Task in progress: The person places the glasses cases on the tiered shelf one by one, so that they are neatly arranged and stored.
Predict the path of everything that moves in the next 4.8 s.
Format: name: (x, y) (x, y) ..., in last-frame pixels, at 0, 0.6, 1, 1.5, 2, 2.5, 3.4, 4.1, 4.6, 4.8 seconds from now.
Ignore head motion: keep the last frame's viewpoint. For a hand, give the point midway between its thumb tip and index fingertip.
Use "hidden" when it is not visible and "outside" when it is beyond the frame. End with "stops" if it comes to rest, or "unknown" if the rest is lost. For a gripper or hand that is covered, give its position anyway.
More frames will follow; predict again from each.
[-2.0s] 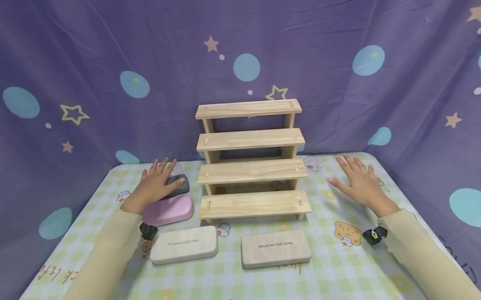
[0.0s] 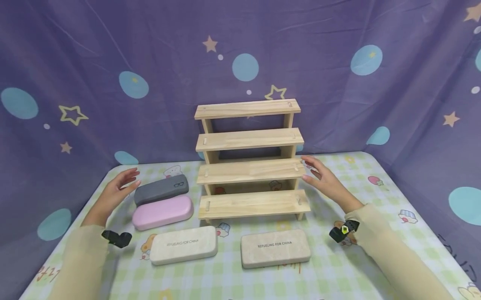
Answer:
dark gray glasses case: (162, 189) (162, 189) (162, 189) (161, 188) (161, 187) (160, 187) (152, 177) (164, 163) (166, 153) (172, 147)
left hand: (133, 174) (134, 185) (138, 189) (141, 191) (143, 190) (141, 190) (130, 180) (141, 163) (143, 153) (150, 146)

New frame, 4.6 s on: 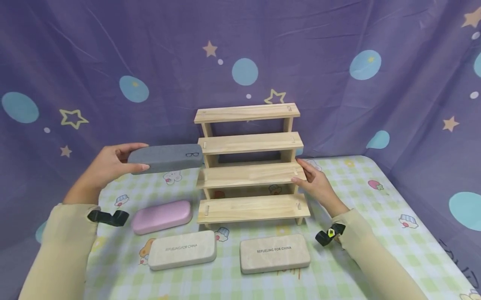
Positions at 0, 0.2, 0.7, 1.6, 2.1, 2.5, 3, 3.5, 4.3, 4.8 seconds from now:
dark gray glasses case: (165, 157) (172, 151) (192, 137) (217, 112) (232, 104) (240, 103) (243, 107) stops
left hand: (142, 156) (149, 149) (169, 135) (196, 110) (211, 101) (220, 101) (225, 104) (225, 104) (210, 104) (190, 135)

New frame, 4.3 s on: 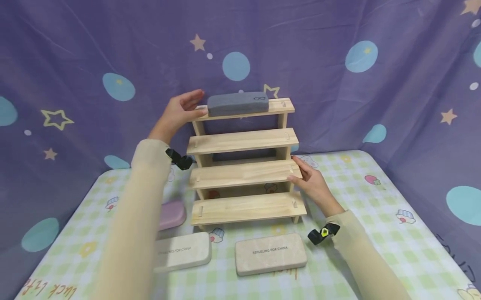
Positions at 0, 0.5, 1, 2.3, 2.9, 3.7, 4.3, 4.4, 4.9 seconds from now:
pink glasses case: (169, 216) (169, 216) (169, 216) (169, 216) (152, 218) (153, 218) (151, 216) (152, 214) (150, 205)
left hand: (200, 102) (179, 134) (151, 172) (130, 210) (137, 216) (139, 220) (136, 217) (136, 215) (133, 208)

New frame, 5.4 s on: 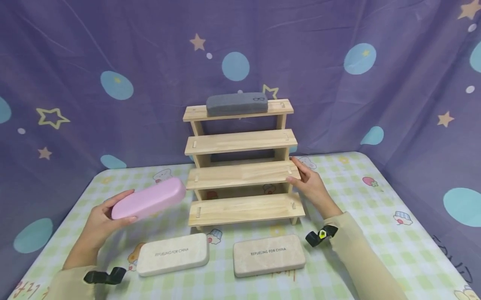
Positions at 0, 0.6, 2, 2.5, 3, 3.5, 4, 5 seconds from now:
pink glasses case: (149, 200) (161, 185) (227, 143) (238, 137) stops
left hand: (130, 203) (141, 188) (208, 142) (219, 135) (221, 135) (219, 134) (209, 138) (171, 192)

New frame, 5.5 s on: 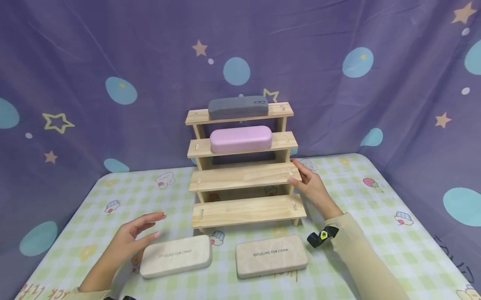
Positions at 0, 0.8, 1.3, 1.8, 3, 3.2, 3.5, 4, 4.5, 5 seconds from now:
white glasses case: (176, 256) (176, 255) (176, 256) (176, 255) (177, 253) (176, 252) (177, 244) (191, 229) (207, 216) (221, 205)
left hand: (155, 224) (156, 246) (159, 253) (157, 255) (157, 251) (156, 248) (156, 243) (169, 227) (186, 216) (199, 204)

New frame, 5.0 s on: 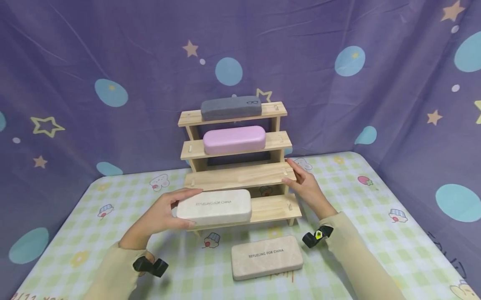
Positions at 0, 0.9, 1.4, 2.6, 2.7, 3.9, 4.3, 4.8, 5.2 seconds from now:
white glasses case: (214, 208) (229, 183) (236, 173) stops
left hand: (193, 207) (207, 184) (215, 175) (218, 173) (217, 173) (210, 203) (221, 221) (229, 239) (236, 246)

